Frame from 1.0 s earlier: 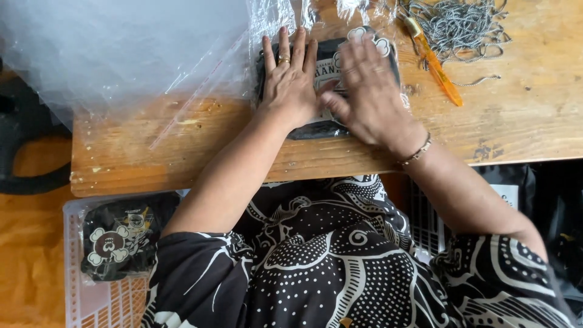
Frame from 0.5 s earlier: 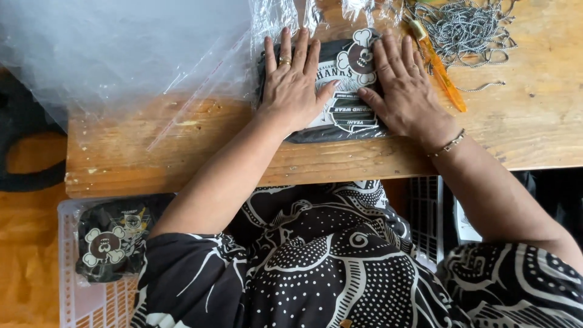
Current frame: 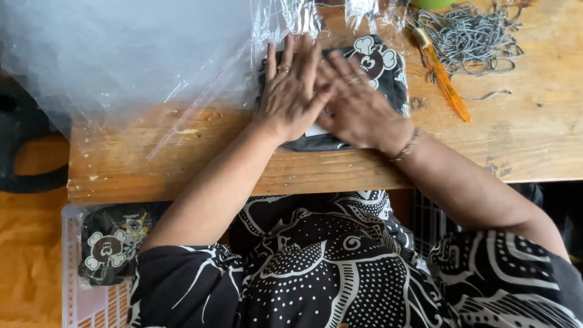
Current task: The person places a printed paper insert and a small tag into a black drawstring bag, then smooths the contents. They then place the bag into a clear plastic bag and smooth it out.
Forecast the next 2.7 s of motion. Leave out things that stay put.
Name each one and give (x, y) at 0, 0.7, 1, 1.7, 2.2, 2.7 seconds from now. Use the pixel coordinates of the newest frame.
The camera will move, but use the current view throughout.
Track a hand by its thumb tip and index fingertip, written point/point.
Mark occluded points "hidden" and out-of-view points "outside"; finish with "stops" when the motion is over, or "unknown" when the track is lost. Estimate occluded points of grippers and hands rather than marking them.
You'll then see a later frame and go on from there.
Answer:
left hand: (331, 89)/(320, 36) (359, 89)/(331, 42) (340, 88)/(311, 46) (336, 100)/(317, 56) (320, 88)/(306, 42) (334, 98)/(317, 56)
right hand: (307, 119)/(305, 68) (338, 94)/(338, 47) (331, 95)/(337, 46) (334, 94)/(341, 48) (301, 140)/(309, 85) (339, 119)/(361, 66)

